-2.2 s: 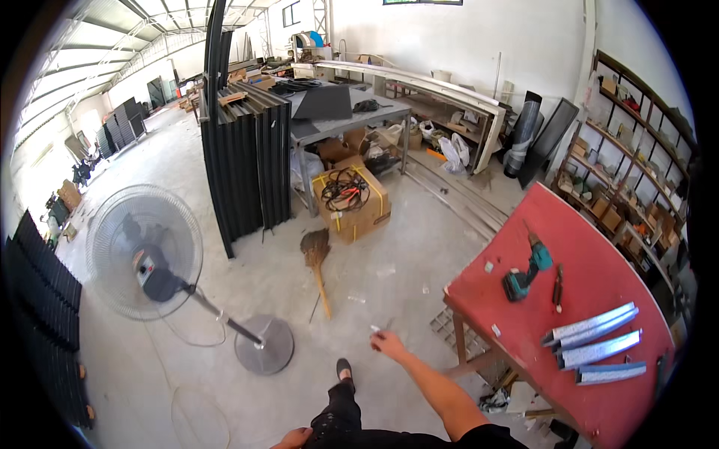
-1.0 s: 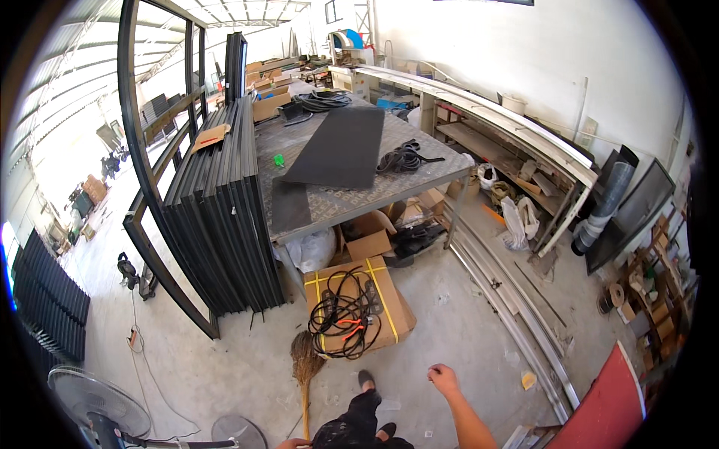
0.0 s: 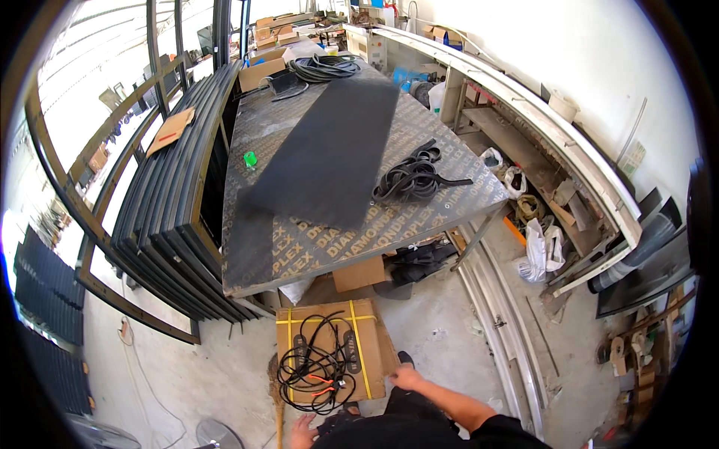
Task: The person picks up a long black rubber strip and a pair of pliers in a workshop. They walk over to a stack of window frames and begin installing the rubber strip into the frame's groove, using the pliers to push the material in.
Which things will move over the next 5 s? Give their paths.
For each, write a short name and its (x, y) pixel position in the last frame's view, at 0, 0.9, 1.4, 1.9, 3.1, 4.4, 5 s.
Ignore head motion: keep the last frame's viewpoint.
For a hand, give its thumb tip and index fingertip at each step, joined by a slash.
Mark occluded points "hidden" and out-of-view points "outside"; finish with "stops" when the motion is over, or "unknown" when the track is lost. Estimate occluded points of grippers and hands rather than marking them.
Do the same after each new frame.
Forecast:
black smartphone: hidden (333, 426) (379, 316) (360, 224) (347, 240) hidden hidden
left hand: (317, 429)/(315, 424) (329, 445)/(321, 439) (398, 345)/(393, 339) (386, 365)/(372, 358) outside outside outside
right hand: (390, 378)/(393, 376) (376, 360)/(377, 366) (391, 327)/(376, 324) (362, 243)/(357, 232) (352, 419)/(352, 422) outside outside

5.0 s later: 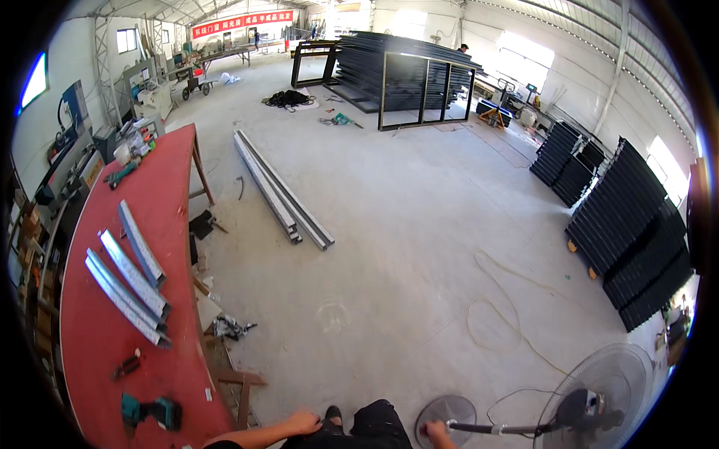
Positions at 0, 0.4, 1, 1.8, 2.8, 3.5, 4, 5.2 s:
left hand: (322, 426)/(316, 422) (316, 353)/(315, 363) (338, 255)/(348, 260) (308, 172)/(312, 179) (284, 129)/(286, 133) (282, 104)/(283, 105) (279, 96)/(278, 99) (283, 90)/(278, 93)
right hand: (425, 424)/(424, 427) (423, 381)/(423, 383) (407, 225)/(406, 227) (367, 174)/(368, 176) (338, 140)/(340, 141) (323, 114)/(324, 115) (316, 108)/(317, 109) (296, 96)/(297, 97)

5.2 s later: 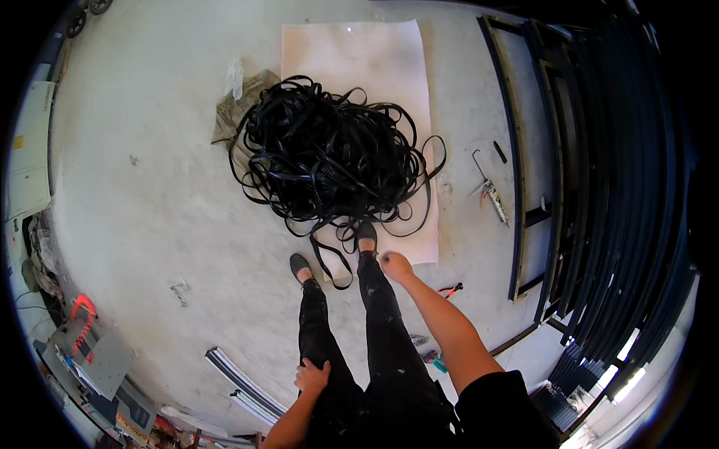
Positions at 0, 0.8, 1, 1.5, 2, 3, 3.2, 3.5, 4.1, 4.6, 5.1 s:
long black rubber strip: (331, 163) (327, 279) (348, 344) (282, 372) (285, 394) (456, 428) (441, 436) (434, 422) (397, 412) (378, 434) (426, 438)
left hand: (328, 363)/(303, 361) (336, 356)/(313, 359) (330, 356)/(312, 361) (292, 337)/(310, 339) (310, 364)/(311, 365) outside outside (438, 442)/(433, 437) (461, 323)/(460, 316) (462, 361)/(460, 358) (469, 418)/(466, 417)
right hand: (383, 261)/(385, 262) (330, 325)/(338, 325) (315, 405)/(328, 409) (287, 415)/(307, 424) (321, 444)/outside (448, 448)/(449, 443) (447, 447)/(445, 438) (458, 425)/(455, 423) outside outside outside

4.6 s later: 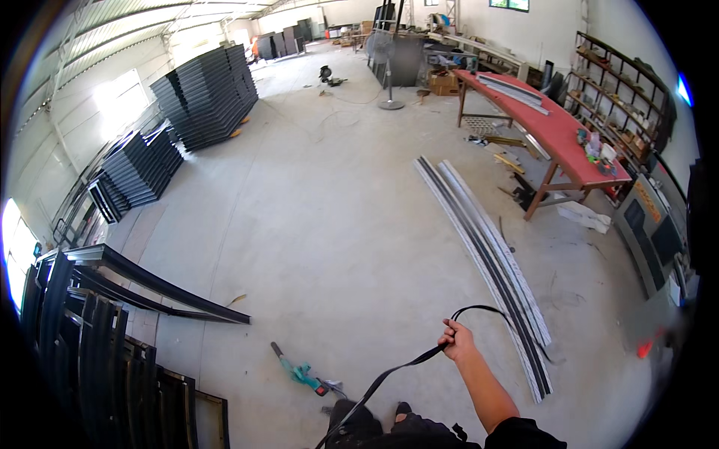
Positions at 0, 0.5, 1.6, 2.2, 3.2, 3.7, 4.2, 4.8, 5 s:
long black rubber strip: (413, 361) (335, 304) (383, 363) outside outside hidden hidden hidden hidden
left hand: outside (275, 368)/(281, 375) (372, 307)/(367, 309) (422, 435)/(405, 442) outside unknown
right hand: (448, 321)/(445, 322) (363, 258)/(361, 263) (373, 386)/(383, 385) outside unknown

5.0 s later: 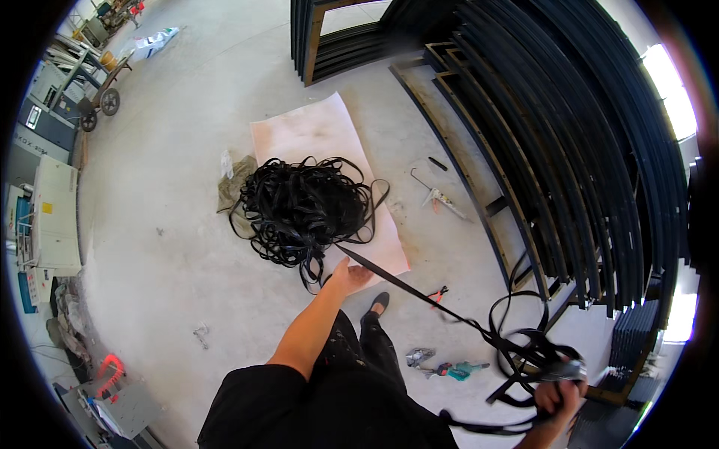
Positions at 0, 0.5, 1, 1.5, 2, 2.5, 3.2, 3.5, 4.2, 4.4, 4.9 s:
long black rubber strip: (526, 354) (514, 371) (561, 334) (440, 355) (434, 339) (425, 403) (450, 423) (432, 413) (363, 341) (353, 320) outside
left hand: (344, 259)/(360, 264) (275, 196)/(274, 206) unknown
right hand: (569, 378)/(567, 354) (581, 376)/(580, 360) (534, 316)/(534, 308) (446, 317)/(435, 322) (429, 360)/(433, 359) (443, 427)/(444, 413) (440, 384)/(442, 383) (437, 409)/(438, 407) (364, 336)/(357, 338) (362, 322)/(363, 326) outside

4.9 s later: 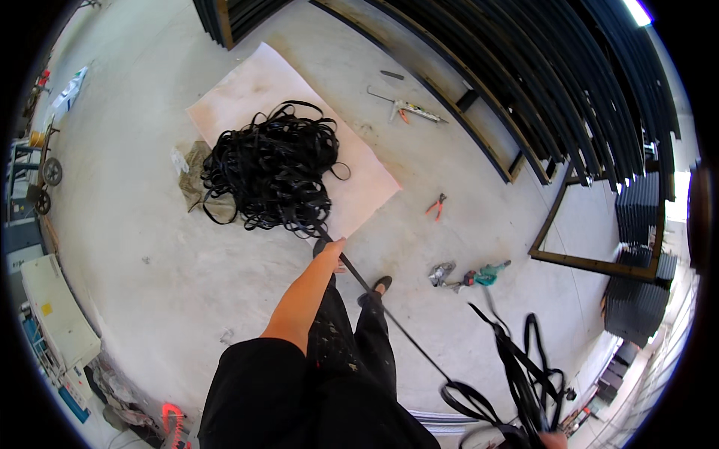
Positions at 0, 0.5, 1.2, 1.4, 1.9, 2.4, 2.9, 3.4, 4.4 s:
long black rubber strip: (515, 387) (508, 392) (460, 360) (447, 367) (405, 304) (447, 347) (489, 413) (491, 362) (384, 225)
left hand: (345, 240)/(342, 248) (242, 218)/(250, 228) (400, 321)/(402, 326) (450, 361)/(444, 368) (426, 384)/(416, 388) (333, 247)/(334, 254) (318, 237)/(317, 242) (322, 278)/(316, 286) (272, 237)/(278, 238)
right hand: outside/(533, 440) (531, 393)/(533, 391) (472, 360)/(472, 360) (446, 361)/(444, 360) (409, 301)/(408, 305) (450, 388)/(451, 380) outside/(522, 448) (496, 386)/(498, 382) (395, 234)/(396, 237)

